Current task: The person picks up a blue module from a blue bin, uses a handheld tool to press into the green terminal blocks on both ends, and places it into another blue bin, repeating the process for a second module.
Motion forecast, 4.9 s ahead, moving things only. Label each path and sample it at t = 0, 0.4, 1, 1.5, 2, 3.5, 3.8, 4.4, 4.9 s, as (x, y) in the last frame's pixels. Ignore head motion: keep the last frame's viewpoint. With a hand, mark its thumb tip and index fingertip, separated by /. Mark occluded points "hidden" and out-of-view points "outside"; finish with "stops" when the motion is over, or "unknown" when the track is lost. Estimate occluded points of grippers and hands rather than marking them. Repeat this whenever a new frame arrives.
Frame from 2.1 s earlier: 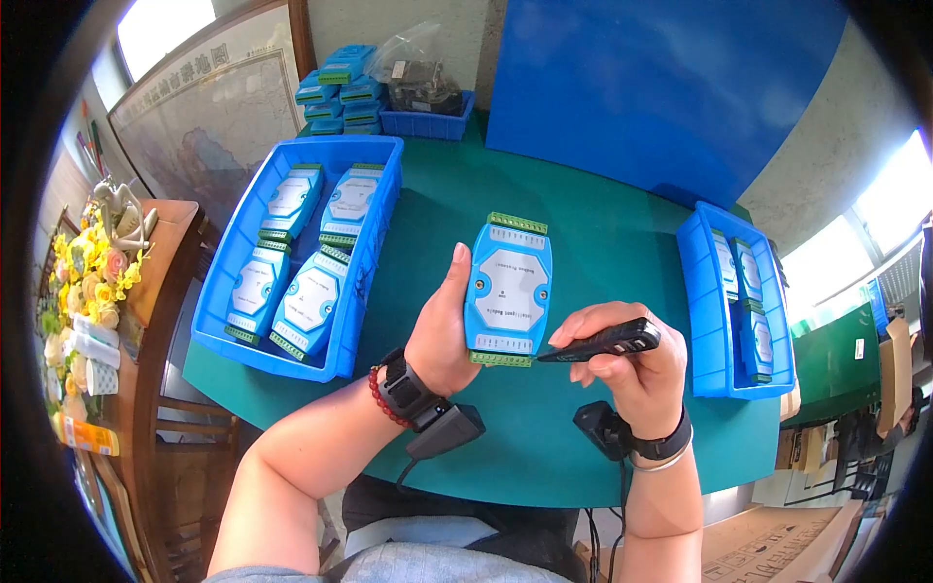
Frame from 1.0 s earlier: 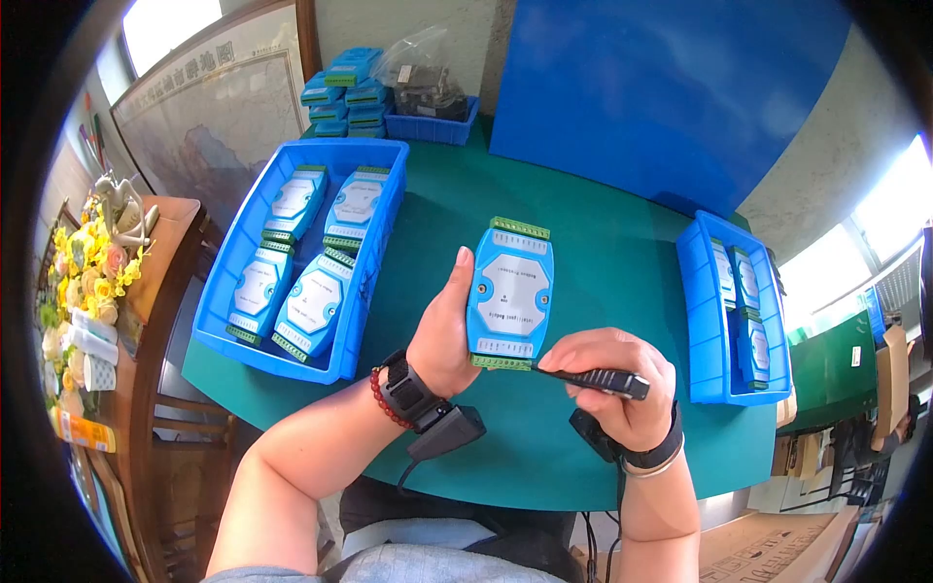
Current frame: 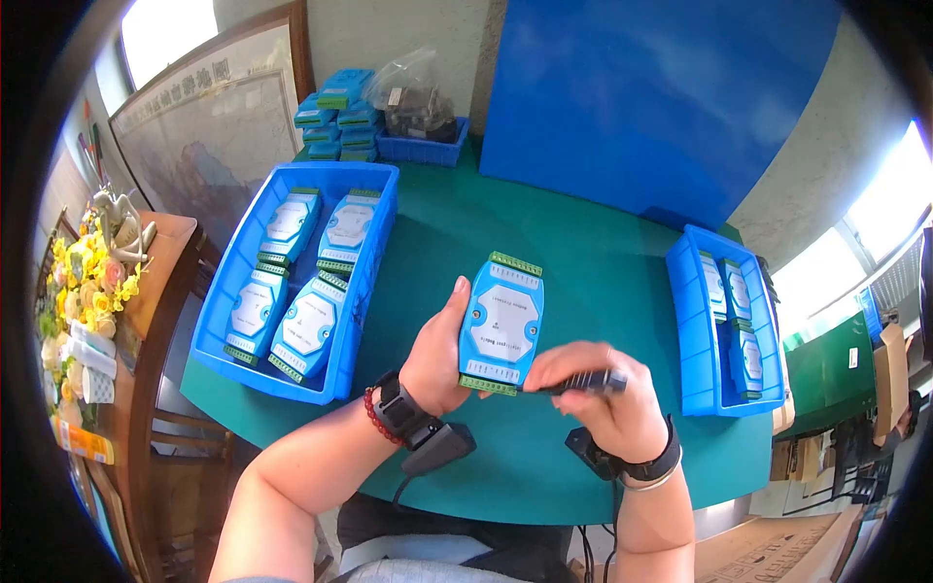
blue module with green terminals: (501, 324) (497, 313) (500, 317) (502, 321) (504, 321) (513, 329) (517, 335) (512, 328) (509, 325)
black pen-shaped screwdriver: (580, 383) (602, 392) (581, 403) (577, 382) (584, 413) (587, 410) (578, 414) (601, 430) (574, 401)
left hand: (457, 279)/(518, 298) (444, 276)/(513, 290) (451, 278)/(510, 285) (452, 281)/(512, 289) (458, 280)/(518, 287) (470, 285)/(529, 294) (476, 290)/(533, 301) (465, 286)/(524, 296) (461, 287)/(521, 296)
right hand: (542, 407)/(547, 379) (576, 403)/(580, 376) (542, 419)/(552, 387) (542, 400)/(553, 370) (542, 434)/(548, 404) (556, 437)/(560, 406) (540, 439)/(547, 410) (558, 450)/(569, 420) (527, 423)/(552, 386)

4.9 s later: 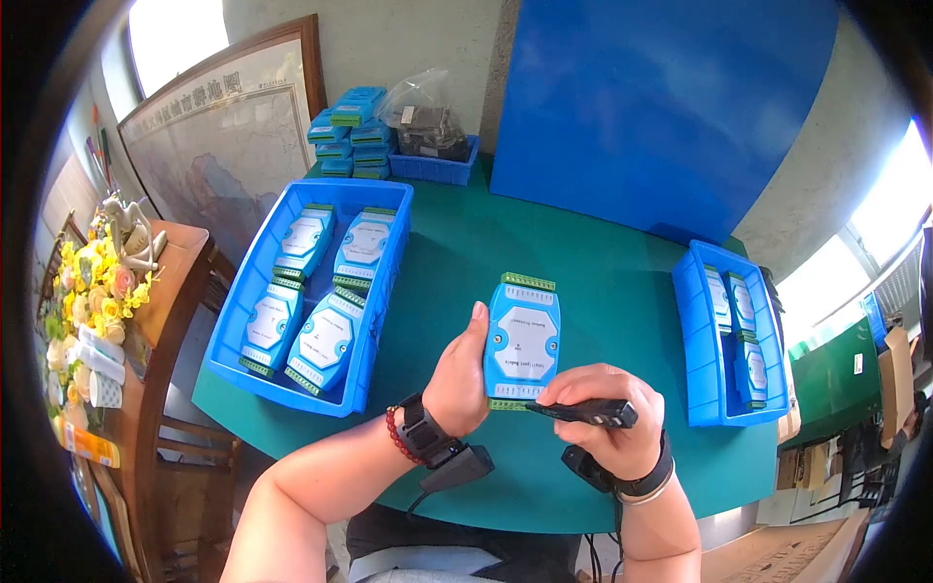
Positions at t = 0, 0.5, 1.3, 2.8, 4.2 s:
black pen-shaped screwdriver: (586, 412) (589, 398) (583, 403) (609, 441) (569, 427)
left hand: (476, 304)/(533, 313) (472, 306)/(531, 312) (474, 305)/(534, 313) (489, 309)/(548, 326) (489, 310)/(539, 327)
right hand: (542, 434)/(566, 398) (550, 417)/(572, 384) (539, 426)/(563, 390) (575, 470)/(579, 440) (531, 446)/(539, 416)

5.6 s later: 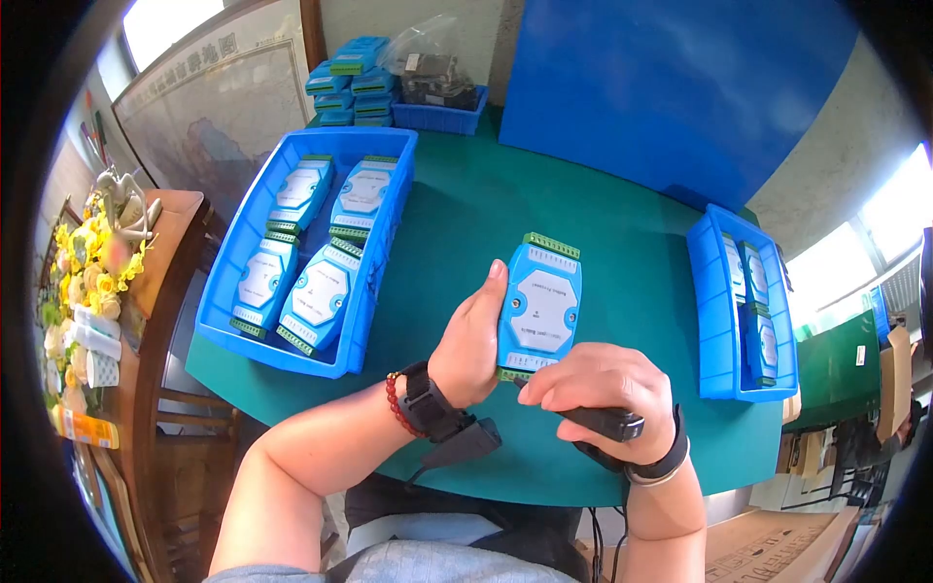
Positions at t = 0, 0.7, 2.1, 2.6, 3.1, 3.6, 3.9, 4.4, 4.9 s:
blue module with green terminals: (539, 308) (542, 311) (528, 266) stops
black pen-shaped screwdriver: (589, 415) (589, 380) (650, 343) (657, 331) (661, 332) (644, 342) (640, 345) (655, 326) (624, 366)
left hand: (494, 261)/(553, 278) (502, 264)/(558, 289) (475, 240)/(541, 249) (476, 241)/(538, 248) (475, 239)/(537, 248) (478, 240)/(535, 249) stops
right hand: (542, 434)/(557, 397) (541, 398)/(553, 371) (653, 368)/(653, 322) (676, 356)/(661, 312) (686, 354)/(666, 311) (640, 354)/(640, 320) (623, 355)/(635, 322) (684, 351)/(664, 307) (597, 384)/(616, 341)

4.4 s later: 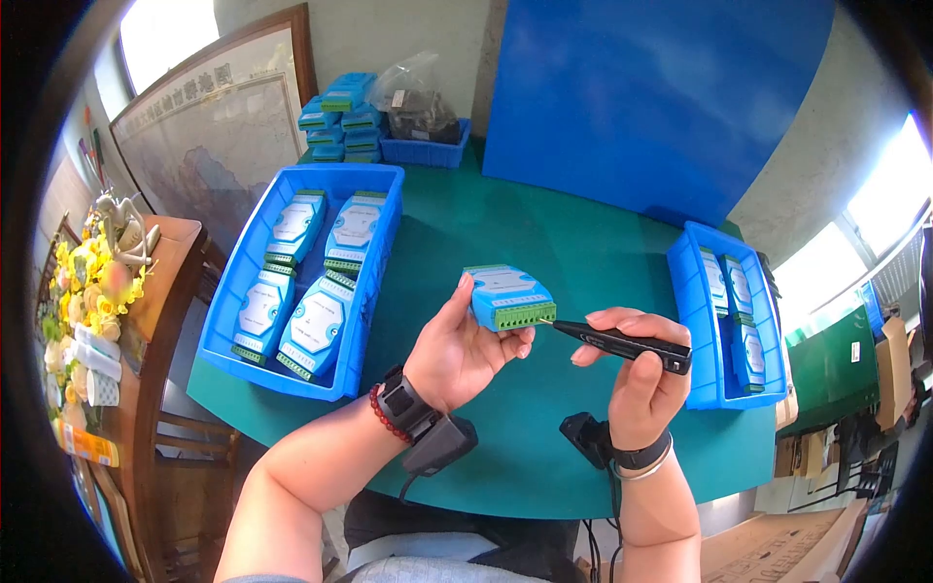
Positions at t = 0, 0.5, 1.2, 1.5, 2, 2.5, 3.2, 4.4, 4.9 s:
black pen-shaped screwdriver: (621, 343) (595, 380) (597, 376) (590, 382) (606, 362) (587, 381) (580, 383) (577, 383) (589, 365)
right hand: (648, 363)/(631, 324) (570, 397)/(586, 357) (568, 392)/(591, 356) (568, 408)/(580, 359) (601, 381)/(604, 342) (558, 396)/(579, 361) (549, 398)/(571, 366) (546, 404)/(568, 367) (573, 392)/(584, 350)

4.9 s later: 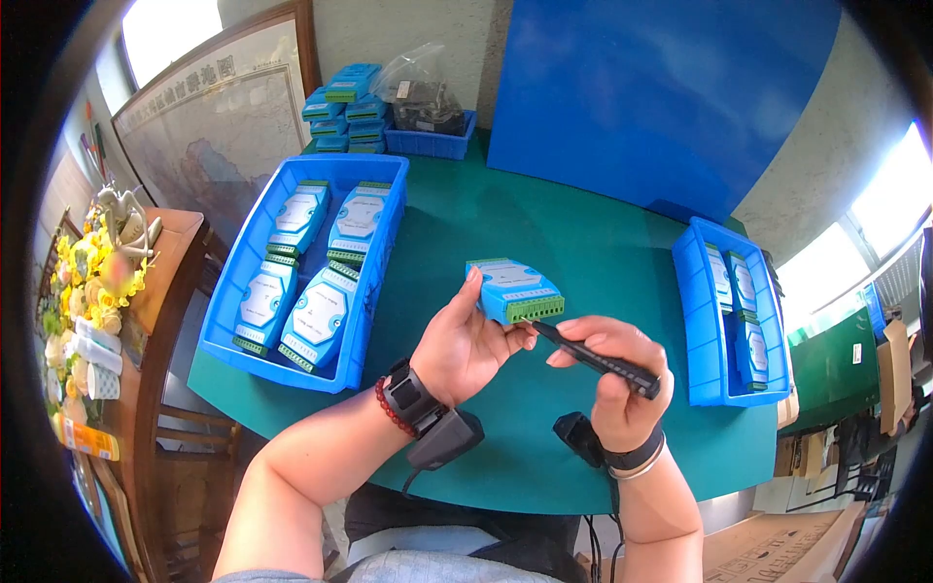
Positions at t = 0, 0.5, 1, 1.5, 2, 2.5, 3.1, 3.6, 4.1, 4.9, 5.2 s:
blue module with green terminals: (516, 290) (514, 289) (516, 289) (511, 287) (493, 266) (553, 295) (543, 303) (317, 213) (294, 206) (300, 225) (302, 232)
black pen-shaped screwdriver: (596, 359) (575, 385) (594, 356) (566, 387) (645, 301) (587, 326) (624, 316) (619, 317) (608, 320) (472, 475) (405, 505)
left hand: (472, 265)/(517, 271) (470, 268)/(518, 272) (471, 265)/(516, 271) (467, 266)/(514, 271) (504, 291)/(492, 246) (554, 357)/(534, 244) (521, 305)/(525, 257) (298, 209)/(302, 190) (286, 205)/(273, 181) (409, 118)/(408, 87) (455, 124)/(447, 99)
right hand: (579, 386)/(591, 343) (540, 404)/(562, 366) (592, 382)/(592, 342) (533, 408)/(553, 372) (690, 284)/(664, 274) (602, 288)/(587, 305) (641, 276)/(624, 293) (635, 276)/(620, 295) (622, 279)/(609, 299) (448, 488)/(425, 458) (392, 517)/(378, 502)

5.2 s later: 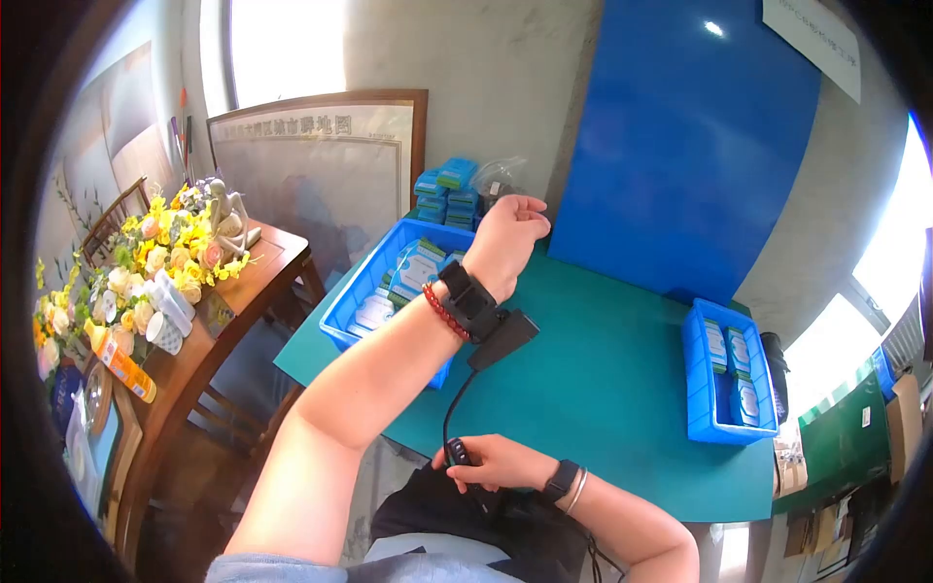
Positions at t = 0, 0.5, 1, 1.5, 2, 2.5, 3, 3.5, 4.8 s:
blue module with green terminals: (417, 271) (417, 271) (417, 271) (417, 271) (417, 271) (417, 271) (414, 251) (409, 254) (405, 241)
black pen-shaped screwdriver: (464, 466) (636, 516) (599, 525) (659, 529) (572, 574) (572, 393) (614, 381) (622, 380) (683, 319)
blue module with green terminals: (746, 402) (746, 402) (746, 402) (746, 402) (746, 402) (746, 402) (746, 402) (746, 402) (664, 311)
left hand: (547, 222)/(542, 208) (644, 318)/(642, 300) (660, 358)/(666, 336) (683, 374)/(690, 352) (488, 97)/(501, 87) (405, 266)/(392, 266) (413, 245)/(400, 245) (402, 249)/(411, 233) (578, 310)/(600, 327)
right hand: (453, 472)/(440, 465) (626, 523)/(642, 513) (591, 530)/(606, 525) (652, 537)/(668, 534) outside/(592, 569) (547, 375)/(545, 366) (606, 364)/(596, 366) (616, 365)/(607, 367) (653, 327)/(678, 317)

